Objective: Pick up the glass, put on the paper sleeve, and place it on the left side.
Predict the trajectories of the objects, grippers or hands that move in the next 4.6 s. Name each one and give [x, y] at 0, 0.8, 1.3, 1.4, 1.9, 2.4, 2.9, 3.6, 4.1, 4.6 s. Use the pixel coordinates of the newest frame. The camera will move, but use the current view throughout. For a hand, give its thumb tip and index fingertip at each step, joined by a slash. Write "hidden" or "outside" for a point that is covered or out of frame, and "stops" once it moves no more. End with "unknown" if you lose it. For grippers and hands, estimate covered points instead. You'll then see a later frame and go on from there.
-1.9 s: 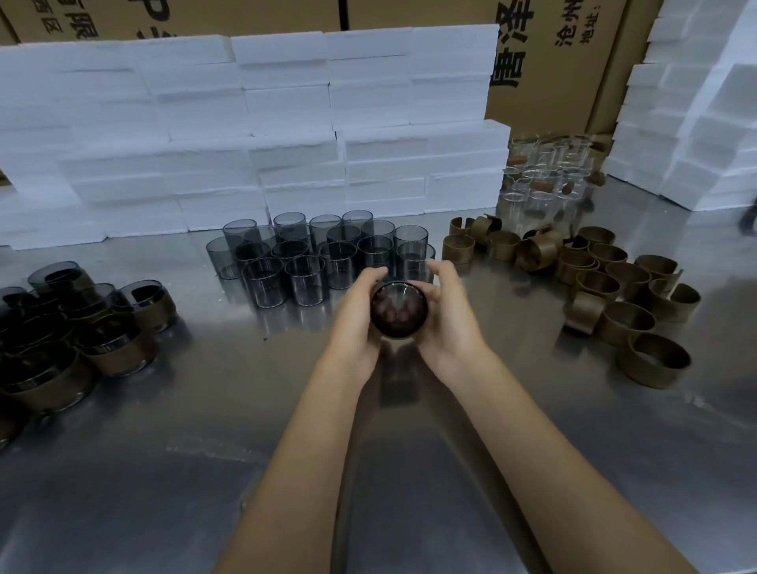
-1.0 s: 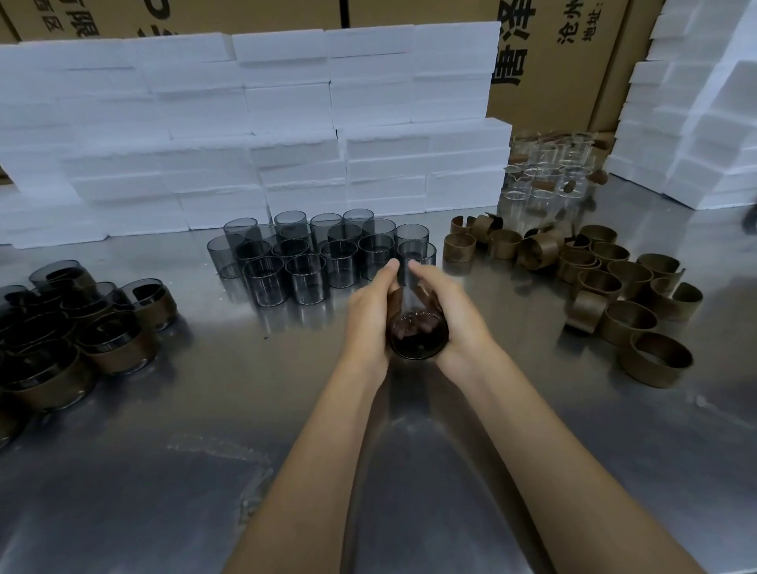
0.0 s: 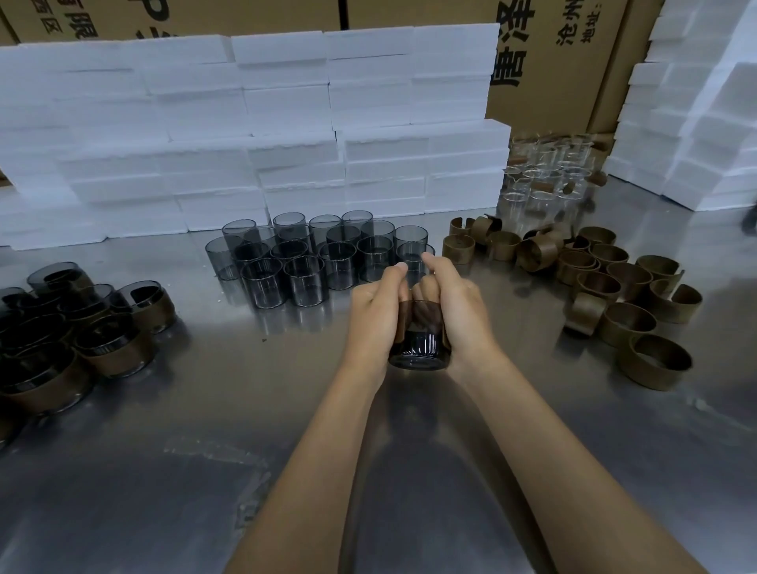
smoky ribbed glass: [420, 335] [421, 299] [439, 282] [432, 280] [396, 262] [400, 268] [384, 277] [203, 316] [162, 322] [154, 310]
brown paper sleeve: [419, 316] [403, 300] [448, 282] [433, 277] [396, 264] [400, 279] [384, 283] [205, 327] [162, 339] [159, 322]
left hand: [405, 267]/[397, 310] [368, 256]/[392, 267] [424, 275]/[414, 262] [436, 280]/[411, 259] [376, 263]/[388, 262] [380, 277]/[380, 258] [409, 285]/[369, 260] [233, 314]/[169, 317] [217, 317]/[209, 301] [263, 303]/[230, 273]
right hand: [419, 260]/[445, 300] [423, 277]/[385, 289] [457, 266]/[416, 269] [454, 266]/[414, 269] [416, 272]/[412, 259] [418, 285]/[420, 257] [417, 277]/[407, 270] [414, 294]/[405, 292] [419, 298]/[403, 295] [418, 300]/[401, 298]

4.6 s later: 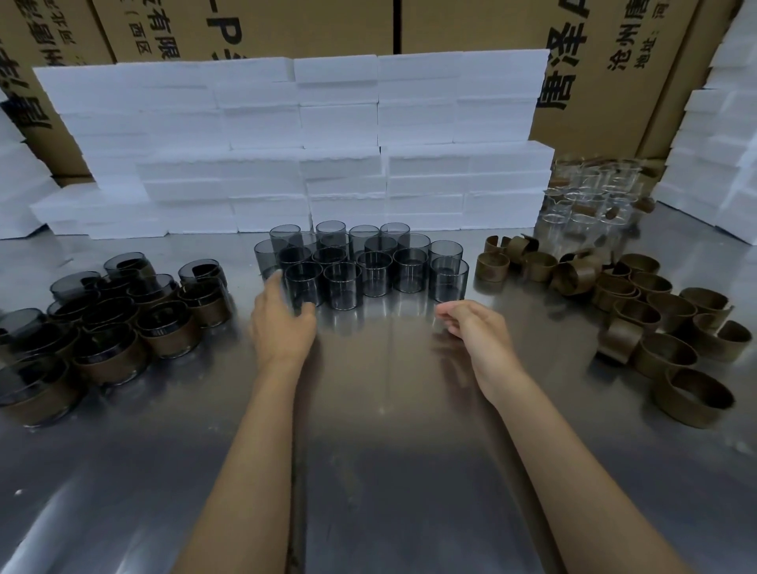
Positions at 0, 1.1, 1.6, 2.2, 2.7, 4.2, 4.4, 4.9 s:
smoky ribbed glass: [304, 286] [454, 287] [445, 298] [438, 294] [443, 292] [451, 293] [451, 289] [446, 286]
left hand: [303, 302]/[277, 273] [456, 286]/[448, 284] [433, 286]/[442, 293] [442, 281]/[424, 283] [440, 280]/[456, 295] [435, 286]/[454, 288] [429, 283]/[428, 272] [428, 280]/[426, 262]
right hand: [449, 312]/[433, 308] [460, 265]/[431, 286] [468, 269]/[423, 299] [461, 278]/[448, 278] [459, 260]/[420, 294] [468, 274]/[430, 284] [474, 269]/[436, 278] [466, 275]/[435, 284]

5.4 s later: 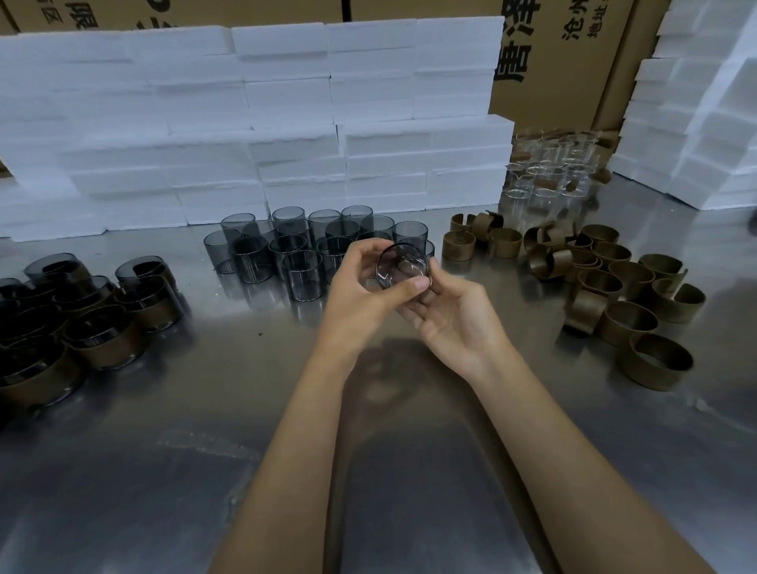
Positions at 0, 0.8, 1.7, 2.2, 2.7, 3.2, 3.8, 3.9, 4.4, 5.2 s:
smoky ribbed glass: [402, 270] [417, 267] [401, 279] [392, 281] [395, 283] [395, 284] [390, 285] [389, 285] [396, 286] [414, 296]
brown paper sleeve: [549, 262] [549, 262] [549, 262] [549, 262] [543, 270] [416, 275] [388, 278] [388, 279] [391, 307] [406, 320]
left hand: [422, 285]/[394, 249] [400, 285]/[400, 243] [389, 260]/[404, 254] [379, 257]/[389, 265] [389, 261]/[398, 264] [397, 254]/[400, 262] [396, 263]/[397, 262] [397, 265]/[398, 267] [405, 278]/[403, 266] [396, 251]/[413, 288]
right hand: [424, 262]/[401, 265] [436, 264]/[410, 265] [397, 261]/[417, 275] [475, 255]/[468, 248] [525, 269]/[541, 257] [422, 268]/[411, 266] [385, 243]/[383, 264] [393, 243]/[379, 268] [412, 247]/[395, 277] [444, 250]/[403, 272]

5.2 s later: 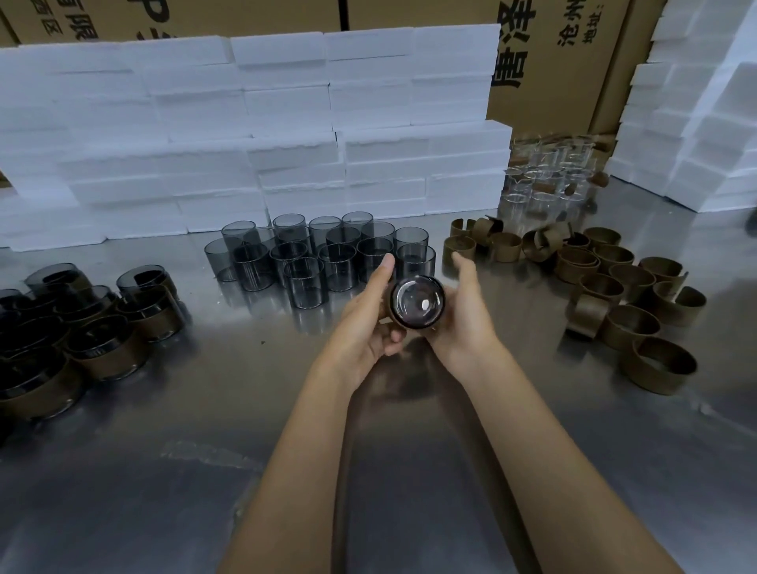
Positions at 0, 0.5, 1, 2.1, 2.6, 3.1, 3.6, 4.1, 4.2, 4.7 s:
smoky ribbed glass: [416, 303] [405, 321] [416, 337] [418, 297] [444, 288] [441, 293] [441, 291] [425, 266] [419, 262] [401, 265]
brown paper sleeve: [409, 328] [404, 348] [415, 311] [400, 297] [427, 285] [422, 292] [423, 290] [425, 264] [419, 261] [401, 266]
left hand: [398, 258]/[415, 295] [394, 281]/[401, 289] [409, 285]/[416, 289] [364, 244]/[404, 253] [440, 326]/[419, 275] [438, 322]/[420, 279] [434, 318]/[421, 279] [422, 301]/[398, 247] [423, 291]/[393, 244] [395, 282]/[384, 262]
right hand: [445, 256]/[404, 279] [405, 267]/[392, 291] [406, 282]/[399, 286] [417, 263]/[391, 277] [451, 249]/[420, 268] [451, 259]/[418, 276] [454, 256]/[420, 278] [443, 260]/[407, 270] [437, 258]/[416, 263] [420, 274]/[421, 259]

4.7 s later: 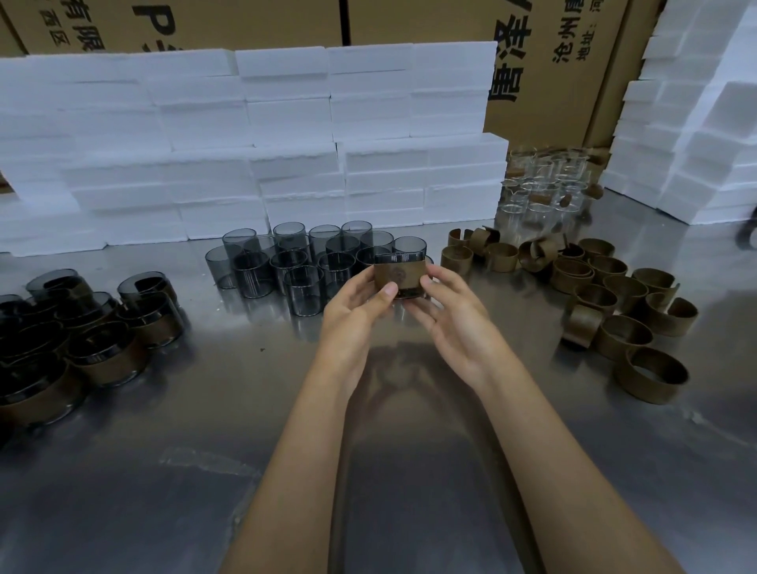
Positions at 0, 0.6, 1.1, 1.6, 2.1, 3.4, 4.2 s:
smoky ribbed glass: [400, 275] [257, 304] [216, 329] [169, 330] stops
brown paper sleeve: [400, 276] [257, 319] [216, 342] [172, 342] stops
smoky ribbed glass: [304, 291] [304, 291] [304, 291] [304, 291] [304, 291] [424, 290] [415, 288]
left hand: [394, 291]/[383, 271] [290, 292]/[236, 299] [280, 286]/[274, 284] [256, 310]/[213, 302] [300, 306]/[277, 285] [427, 287]/[403, 283] [401, 273]/[388, 272]
right hand: [419, 283]/[420, 268] [401, 307]/[396, 309] [404, 308]/[396, 312] [407, 310]/[396, 312] [409, 310]/[395, 313] [432, 252]/[395, 276] [441, 267]/[397, 285]

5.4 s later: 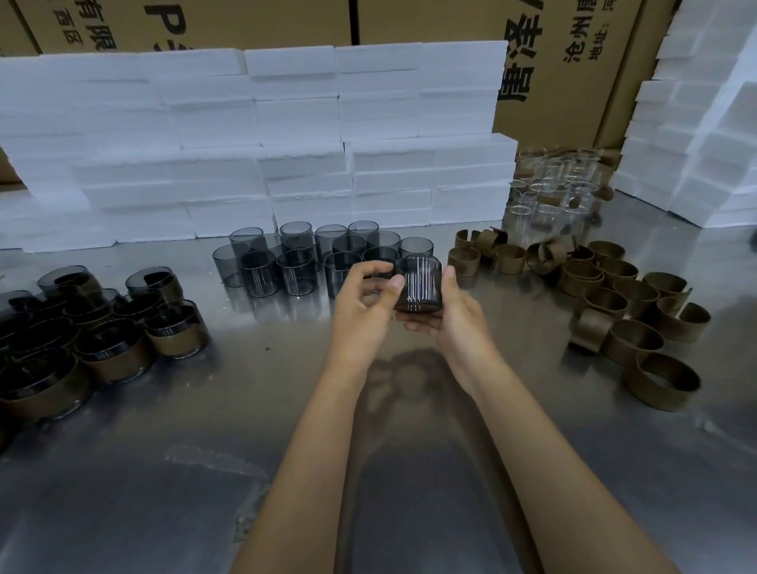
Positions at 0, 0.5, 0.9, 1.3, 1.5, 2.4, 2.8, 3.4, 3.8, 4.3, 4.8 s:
smoky ribbed glass: [418, 284] [410, 283] [413, 287] [405, 283] [404, 288] [417, 295] [418, 295] [434, 283] [390, 274] [409, 286] [400, 294]
left hand: [397, 279]/[392, 268] [422, 270]/[409, 277] [411, 278]/[424, 292] [389, 264]/[391, 268] [414, 269]/[405, 272] [445, 305]/[409, 272] [401, 274]/[407, 270] [445, 311]/[421, 256] [363, 268]/[367, 246] [393, 272]/[412, 263] [399, 279]/[399, 281]
right hand: [447, 268]/[413, 280] [418, 262]/[398, 278] [437, 260]/[393, 292] [424, 268]/[410, 269] [420, 260]/[383, 286] [434, 272]/[406, 284] [432, 271]/[408, 283] [453, 269]/[427, 277] [419, 263]/[414, 270] [392, 278]/[400, 270] [463, 271]/[437, 279]

